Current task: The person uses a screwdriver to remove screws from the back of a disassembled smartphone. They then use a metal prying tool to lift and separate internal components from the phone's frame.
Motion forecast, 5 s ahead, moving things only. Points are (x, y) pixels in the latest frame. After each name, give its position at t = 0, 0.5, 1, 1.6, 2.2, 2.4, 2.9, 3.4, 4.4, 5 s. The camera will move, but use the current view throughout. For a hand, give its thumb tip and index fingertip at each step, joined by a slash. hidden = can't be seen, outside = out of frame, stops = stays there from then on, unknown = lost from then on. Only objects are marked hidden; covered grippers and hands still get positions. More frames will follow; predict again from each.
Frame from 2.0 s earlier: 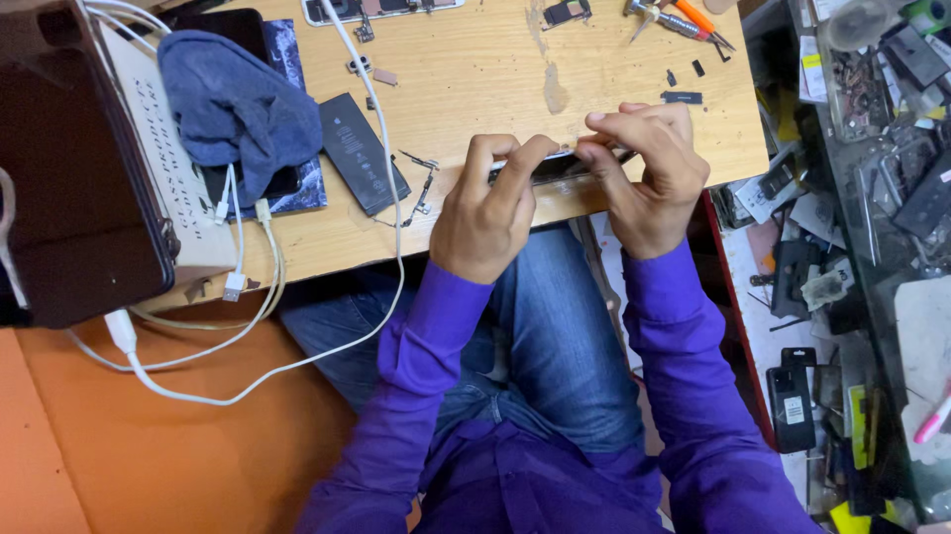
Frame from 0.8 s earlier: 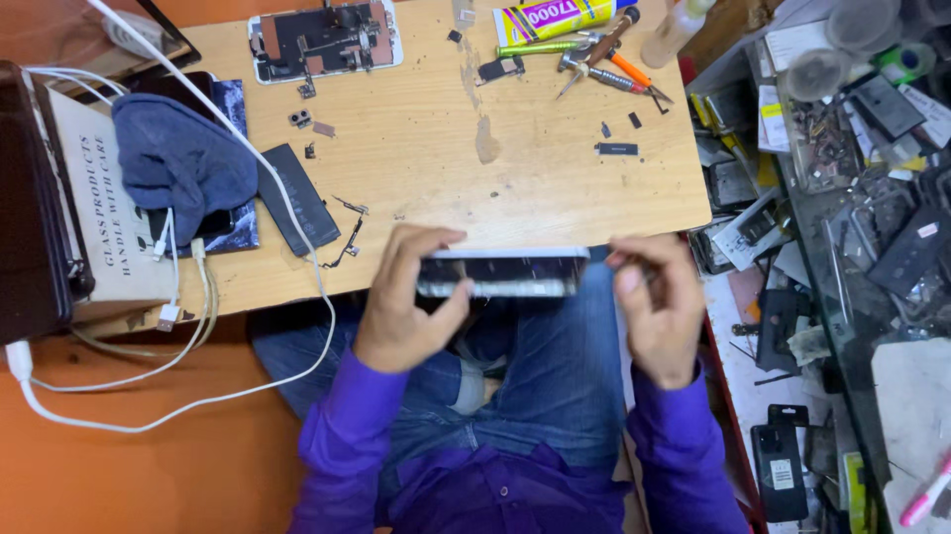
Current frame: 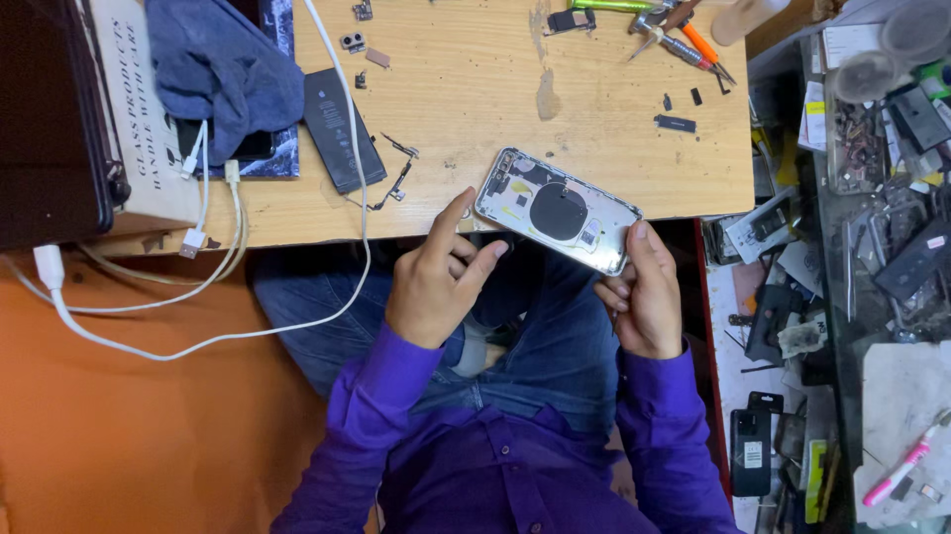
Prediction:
silver smartphone back housing: (557, 211) (555, 214) (570, 207) (542, 199) (542, 199) (542, 199) (542, 199) (542, 199) (537, 190) (529, 189)
thin black flex cable: (400, 177) (400, 177) (400, 177) (400, 177) (400, 177) (380, 179) (431, 142) (565, 175) (511, 166) (496, 173)
left hand: (501, 249)/(466, 186) (500, 244)/(469, 197) (500, 257)/(467, 200) (374, 226)/(346, 192) (391, 300)/(382, 280) (386, 314)/(379, 298) (394, 301)/(388, 286) (435, 262)/(430, 246) (473, 189)/(467, 169) (469, 188)/(463, 165)
right hand: (645, 225)/(613, 223) (636, 227)/(603, 228) (641, 216)/(633, 222) (588, 272)/(657, 213) (359, 139)/(375, 134) (357, 146)/(378, 142) (448, 142)/(447, 140) (593, 154)/(578, 149) (539, 175)/(528, 162) (546, 186)/(517, 154)

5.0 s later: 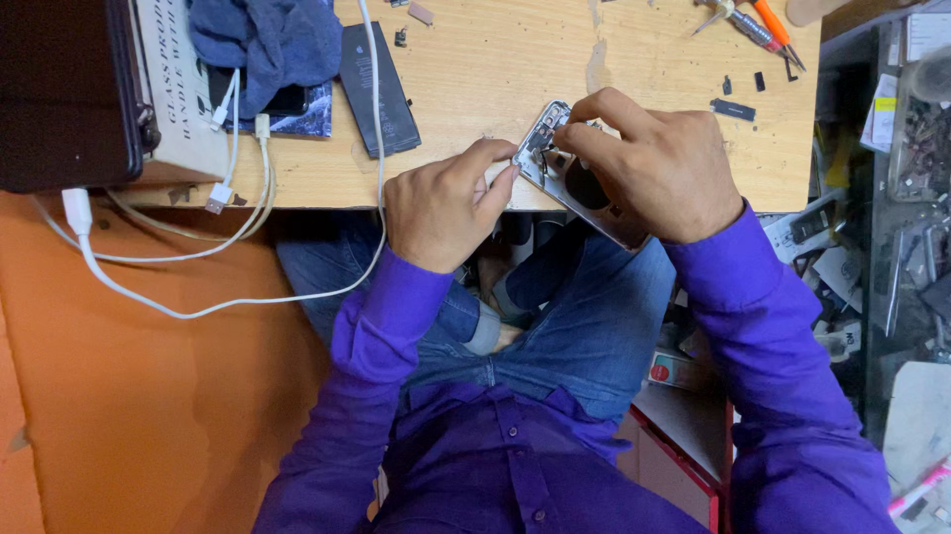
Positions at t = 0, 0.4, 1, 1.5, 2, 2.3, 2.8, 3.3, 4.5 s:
silver smartphone back housing: (580, 178) (582, 182) (560, 151) (595, 161) (593, 155) (579, 150) (562, 145) (556, 142) (573, 135)
thin black flex cable: (541, 159) (536, 161) (541, 177) (537, 186) (536, 186) hidden hidden hidden hidden
left hand: (514, 172)/(510, 147) (516, 172)/(513, 143) (515, 170)/(515, 149) (517, 181)/(525, 165) stops
right hand: (595, 176)/(570, 140) (560, 146)/(528, 136) (566, 178)/(556, 161) (562, 211)/(556, 189) (565, 201)/(566, 186) (563, 196)/(571, 189) (565, 188)/(569, 175) (563, 186)/(571, 172) (572, 200)/(560, 177)

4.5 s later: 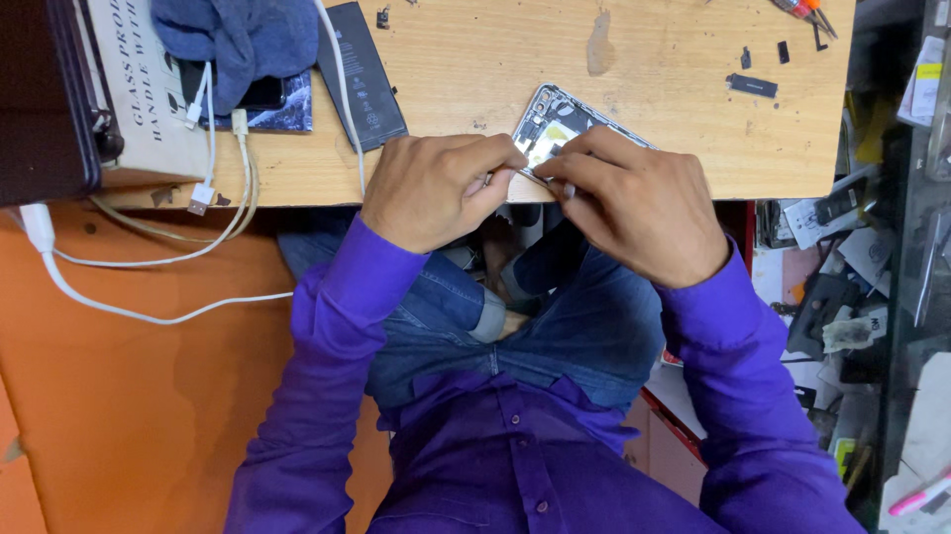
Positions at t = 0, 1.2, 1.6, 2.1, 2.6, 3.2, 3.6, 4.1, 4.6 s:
silver smartphone back housing: (562, 131) (605, 165) (607, 165) (610, 179) (613, 131) (606, 126) (586, 137) (584, 131) (575, 135)
silver precision screwdriver: hidden hidden hidden hidden hidden (721, 300) (771, 26) outside outside
left hand: (510, 170)/(514, 161) (513, 177)/(522, 153) (515, 186)/(533, 170) (526, 184)/(529, 122) (523, 154)/(529, 87) (519, 157)/(531, 102) (497, 154)/(510, 107) (493, 156)/(516, 145) (506, 148)/(519, 123)
right hand: (564, 197)/(551, 173) (579, 215)/(577, 196) (580, 219)/(575, 195) (605, 235)/(588, 214) (619, 208)/(634, 190) (725, 298)/(768, 283) (755, 47)/outside outside outside

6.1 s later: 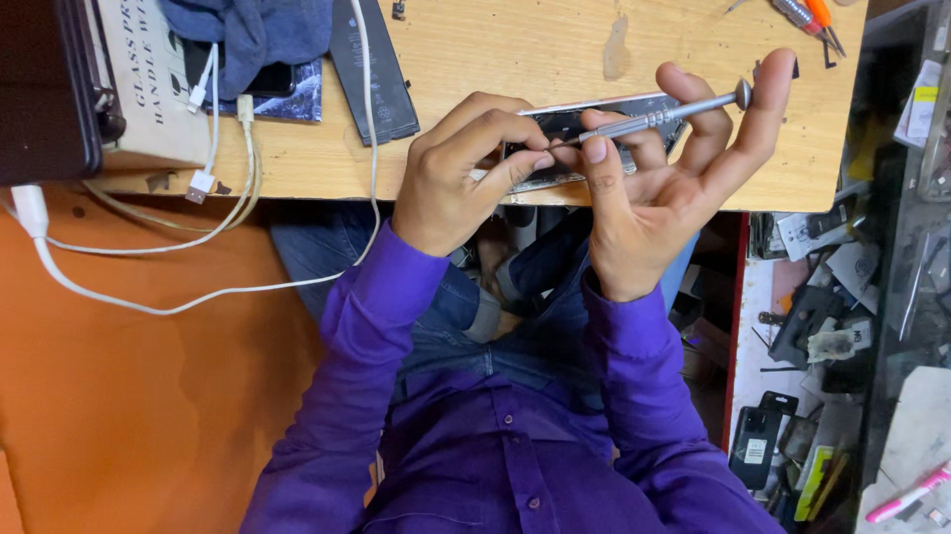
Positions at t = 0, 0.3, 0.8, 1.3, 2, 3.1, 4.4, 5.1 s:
silver smartphone back housing: (582, 136) (583, 138) (583, 137) (597, 138) (602, 140) (601, 140) (610, 148) (612, 158)
silver precision screwdriver: (654, 119) (659, 124) (653, 141) (650, 144) (604, 152) (601, 151) (581, 119) (574, 140)
left hand: (543, 159)/(533, 137) (548, 162)/(536, 138) (543, 159)/(534, 137) (526, 142)/(549, 117) (525, 146)/(542, 104) (526, 145)/(543, 106) (527, 152)/(520, 83) (532, 168)/(554, 115)
right hand: (592, 144)/(781, 90) (595, 140)/(782, 104) (592, 150)/(763, 147) (593, 164)/(747, 123) (554, 171)/(676, 135) (557, 171)/(675, 132) (562, 124)/(590, 96) (575, 132)/(605, 107)

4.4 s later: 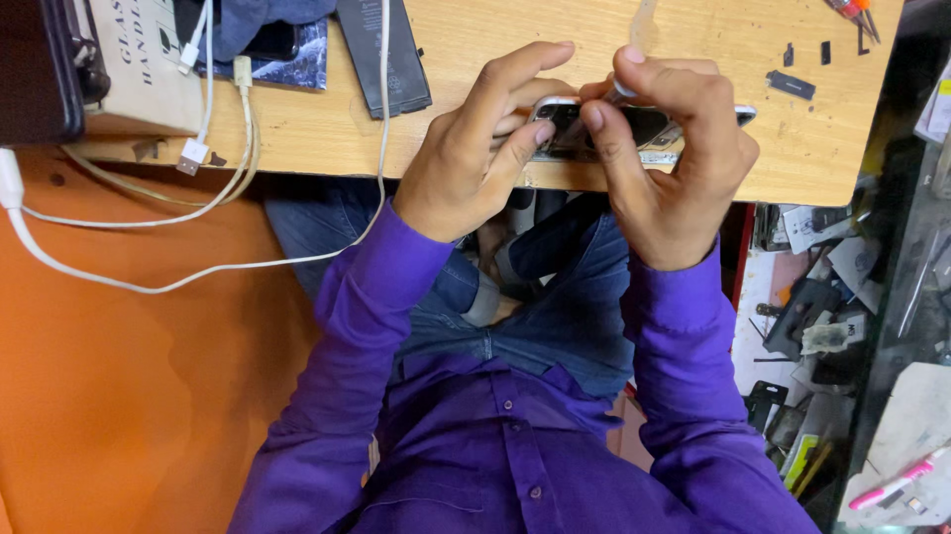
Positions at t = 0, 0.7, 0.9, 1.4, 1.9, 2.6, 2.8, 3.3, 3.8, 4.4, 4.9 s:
silver smartphone back housing: (636, 129) (640, 140) (641, 146) (637, 153) (609, 152) stops
silver precision screwdriver: (612, 95) (600, 119) (603, 127) (597, 136) (597, 133) (606, 131) (604, 133) stops
left hand: (546, 131)/(545, 54) (552, 148)/(583, 90) (550, 164)/(586, 96) (533, 168)/(580, 101) (530, 160)/(574, 95) (531, 160)/(581, 94) (531, 161)/(581, 95) (531, 160)/(577, 95) (531, 160)/(579, 94) (536, 161)/(578, 92) (540, 161)/(579, 93)
right hand: (590, 101)/(627, 69) (601, 111)/(638, 84) (600, 125)/(639, 93) (617, 129)/(644, 98) (619, 114)/(643, 87) (632, 115)/(669, 95) (633, 116)/(665, 96) (629, 118)/(661, 99) stops

